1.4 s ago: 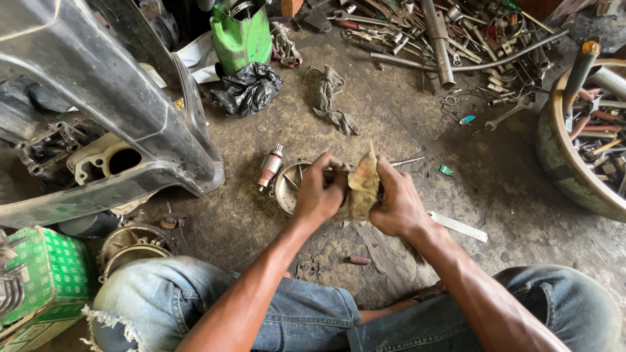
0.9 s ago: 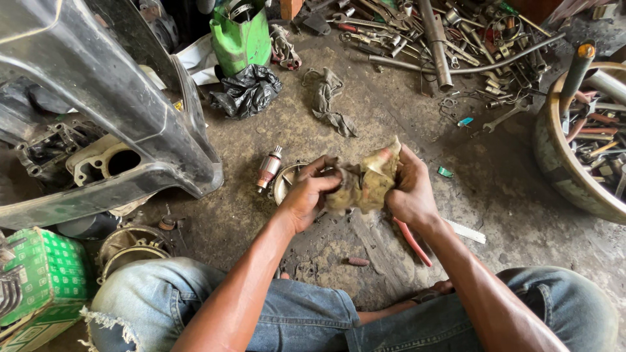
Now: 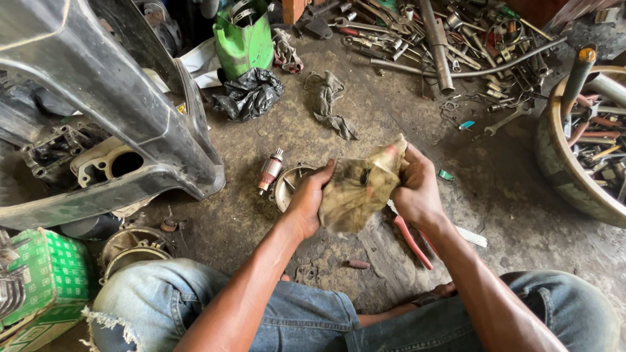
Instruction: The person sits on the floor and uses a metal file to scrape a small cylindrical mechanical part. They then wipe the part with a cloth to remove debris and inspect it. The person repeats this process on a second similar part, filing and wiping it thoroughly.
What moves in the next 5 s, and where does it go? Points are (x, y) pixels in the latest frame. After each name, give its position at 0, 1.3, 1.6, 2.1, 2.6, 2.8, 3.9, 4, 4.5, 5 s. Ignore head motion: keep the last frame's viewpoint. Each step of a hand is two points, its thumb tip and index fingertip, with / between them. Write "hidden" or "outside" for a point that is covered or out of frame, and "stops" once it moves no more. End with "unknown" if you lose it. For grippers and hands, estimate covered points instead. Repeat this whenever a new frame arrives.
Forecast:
stained beige cloth: (360, 188) (373, 198) (370, 185) (373, 208) (365, 194) (368, 195) (370, 187) (373, 190) (377, 194) (366, 187)
small cylindrical metal gear part: hidden (379, 198) (376, 202) (371, 208) hidden hidden (345, 187) (348, 188) (350, 182) (354, 198)
left hand: (332, 168)/(347, 177) (364, 202)/(373, 195) (345, 190)/(346, 186) (355, 205)/(364, 199) (347, 192)/(345, 191) (361, 203)/(354, 196) (357, 186)/(361, 194) (354, 186)/(361, 194) (345, 185)/(348, 184) (354, 189)/(361, 197)
right hand: (372, 184)/(376, 151) (383, 182)/(371, 170) (379, 186)/(374, 168) (368, 187)/(359, 187) (369, 190)/(356, 175) (368, 188)/(355, 176) (365, 193)/(357, 182) (370, 191)/(362, 181) (383, 173)/(362, 175) (368, 195)/(357, 185)

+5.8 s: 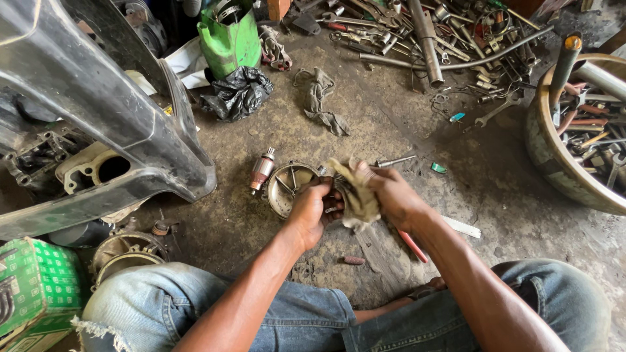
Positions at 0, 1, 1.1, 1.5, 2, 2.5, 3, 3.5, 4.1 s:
stained beige cloth: (357, 194) (357, 184) (352, 182) (355, 185) (354, 181) (365, 179) (370, 203) (363, 247) (363, 247)
small cylindrical metal gear part: (334, 189) (341, 183) (338, 187) (340, 190) (339, 187) (344, 177) (318, 170) (328, 191) (321, 174)
left hand: (332, 188)/(337, 189) (336, 191)/(341, 185) (337, 191)/(345, 190) (341, 195)/(354, 192) (336, 191)/(346, 193) (348, 182)/(355, 182) (317, 163)/(320, 165) (332, 208)/(330, 198) (320, 180)/(324, 168)
right hand: (366, 178)/(357, 173) (358, 177)/(347, 165) (353, 190)/(345, 169) (359, 193)/(349, 176) (354, 193)/(343, 176) (367, 186)/(362, 178) (371, 179)/(359, 176) (337, 203)/(335, 187) (420, 198)/(416, 188)

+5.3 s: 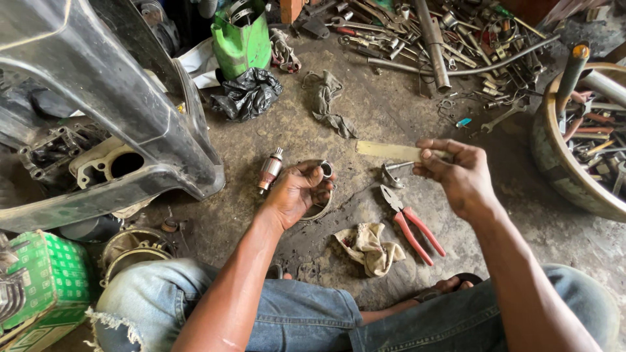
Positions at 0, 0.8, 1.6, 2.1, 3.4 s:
flat thin metal file: (401, 153) (381, 179) (372, 181) (369, 180) (373, 176)
left hand: (320, 169)/(326, 168) (337, 189)/(337, 179) (343, 191)/(342, 176) (344, 191)/(343, 175) (329, 168)/(338, 169)
right hand: (423, 154)/(419, 148) (381, 192)/(378, 183) (377, 193)/(376, 190) (374, 190)/(376, 181) (374, 189)/(376, 184)

